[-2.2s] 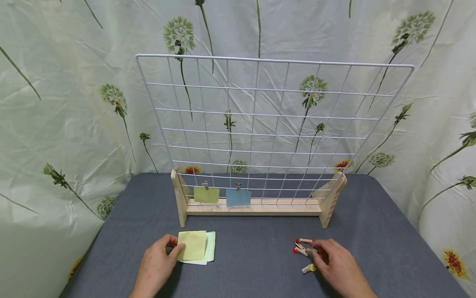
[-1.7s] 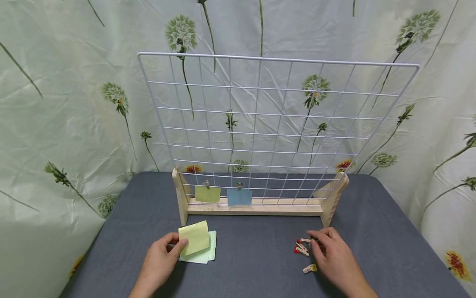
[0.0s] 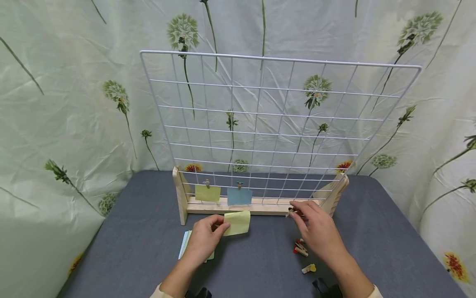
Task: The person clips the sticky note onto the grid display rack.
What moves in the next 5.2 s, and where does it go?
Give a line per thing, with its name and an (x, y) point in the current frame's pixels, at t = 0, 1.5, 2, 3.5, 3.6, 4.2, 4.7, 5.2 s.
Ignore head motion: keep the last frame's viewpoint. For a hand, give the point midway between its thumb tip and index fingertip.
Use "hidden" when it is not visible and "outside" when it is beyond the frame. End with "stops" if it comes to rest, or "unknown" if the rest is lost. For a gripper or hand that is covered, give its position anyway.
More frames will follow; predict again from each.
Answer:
yellow sticky note: (237, 223) (269, 205) (272, 200) (271, 197) (271, 198) (272, 200) stops
small wooden clothespin: (289, 213) (280, 193) (278, 191) (274, 186) stops
left hand: (227, 226) (258, 204) (261, 199) (261, 199) (261, 199) (259, 203) (260, 205) (259, 207)
right hand: (289, 212) (280, 192) (277, 189) (272, 187) (272, 187) (274, 186) (278, 189) (275, 196)

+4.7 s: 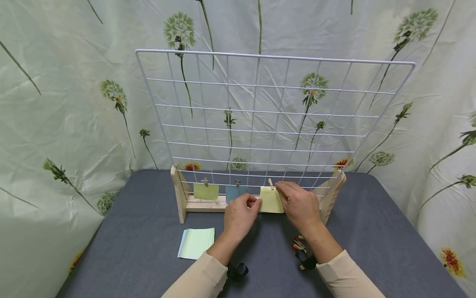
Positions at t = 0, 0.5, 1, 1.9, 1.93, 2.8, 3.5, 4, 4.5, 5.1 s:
light green sticky note: (196, 243) (196, 243) (196, 243) (196, 243) (196, 243) (195, 245) (192, 245) (191, 243) (192, 240) (189, 235)
wooden clothespin with yellow ornament: (305, 266) (305, 266) (305, 266) (305, 266) (305, 266) (305, 266) (307, 265) (306, 265) (305, 261) (304, 256)
left hand: (258, 203) (257, 205) (246, 210) (195, 234) (194, 235) (182, 244) (180, 246) (179, 245) (179, 244) (175, 240)
right hand: (275, 187) (272, 194) (271, 203) (287, 221) (288, 222) (300, 250) (306, 267) (306, 269) (306, 268) (303, 262)

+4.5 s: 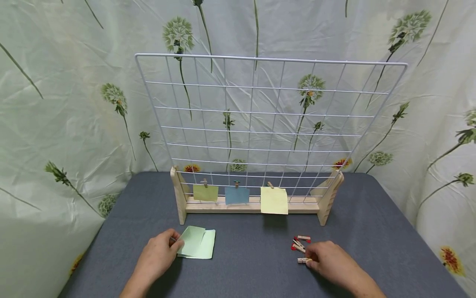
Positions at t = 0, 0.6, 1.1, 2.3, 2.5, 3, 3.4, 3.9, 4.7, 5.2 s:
light green sticky note: (191, 241) (189, 236) (188, 232) (213, 223) (224, 221) (244, 216) (260, 213) (282, 205) (295, 203) (298, 197)
wooden clothespin with yellow ornament: (303, 261) (303, 256) (306, 247) (310, 236) (310, 234) (309, 226) (308, 220) (311, 211) (311, 196) (310, 190)
left hand: (178, 244) (174, 241) (174, 238) (201, 229) (212, 227) (232, 221) (249, 217) (270, 210) (284, 208) (289, 203)
right hand: (305, 268) (302, 261) (305, 249) (309, 237) (308, 235) (308, 227) (307, 221) (312, 213) (314, 196) (312, 190)

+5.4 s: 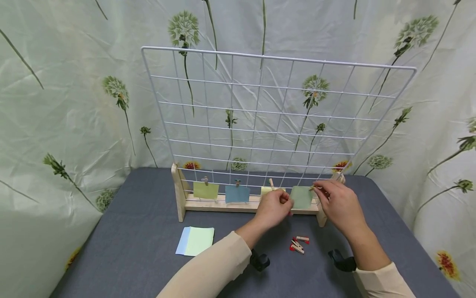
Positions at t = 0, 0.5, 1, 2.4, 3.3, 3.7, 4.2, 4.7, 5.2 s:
left hand: (291, 203) (292, 204) (293, 204) (289, 209) (282, 234) (275, 237) (265, 235) (244, 232) (224, 240)
right hand: (313, 189) (312, 188) (308, 188) (309, 187) (305, 208) (302, 217) (299, 225) (298, 239) (295, 245)

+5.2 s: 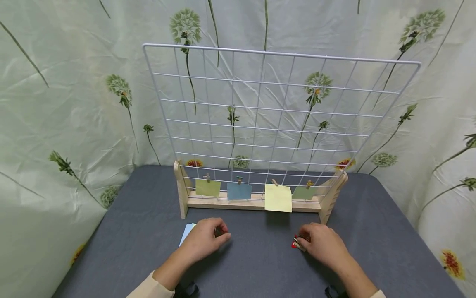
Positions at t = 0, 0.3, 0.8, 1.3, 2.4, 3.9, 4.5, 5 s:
light green sticky note: (203, 239) (203, 239) (203, 239) (203, 239) (203, 239) (200, 241) (200, 237) (198, 231)
wooden clothespin with red heart: (297, 238) (298, 237) (295, 241) (294, 239) (292, 241) (290, 238) (283, 229) (274, 223)
left hand: (226, 237) (215, 235) (203, 239) (198, 239) (195, 239) (190, 235) (191, 233) (190, 227)
right hand: (297, 242) (298, 246) (293, 247) (292, 246) (289, 242) (289, 239) (282, 231) (274, 226)

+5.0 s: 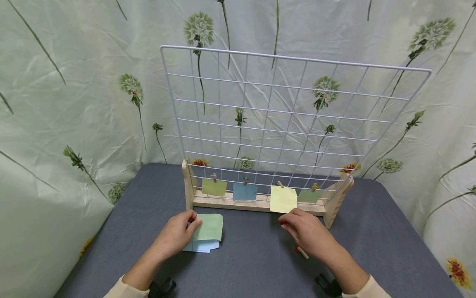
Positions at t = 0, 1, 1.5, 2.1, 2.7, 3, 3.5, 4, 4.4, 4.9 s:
light green sticky note: (208, 228) (211, 210) (213, 194) (213, 180) (212, 167) stops
wooden clothespin with red heart: (282, 223) (263, 207) (249, 190) (231, 168) (218, 155) (214, 154) stops
left hand: (196, 225) (201, 208) (201, 194) (200, 178) (200, 165) (199, 162) (199, 160) (199, 160) (198, 162) (197, 164)
right hand: (279, 227) (260, 210) (246, 192) (227, 169) (214, 155) (211, 154) (210, 154) (208, 154) (208, 154) (214, 154)

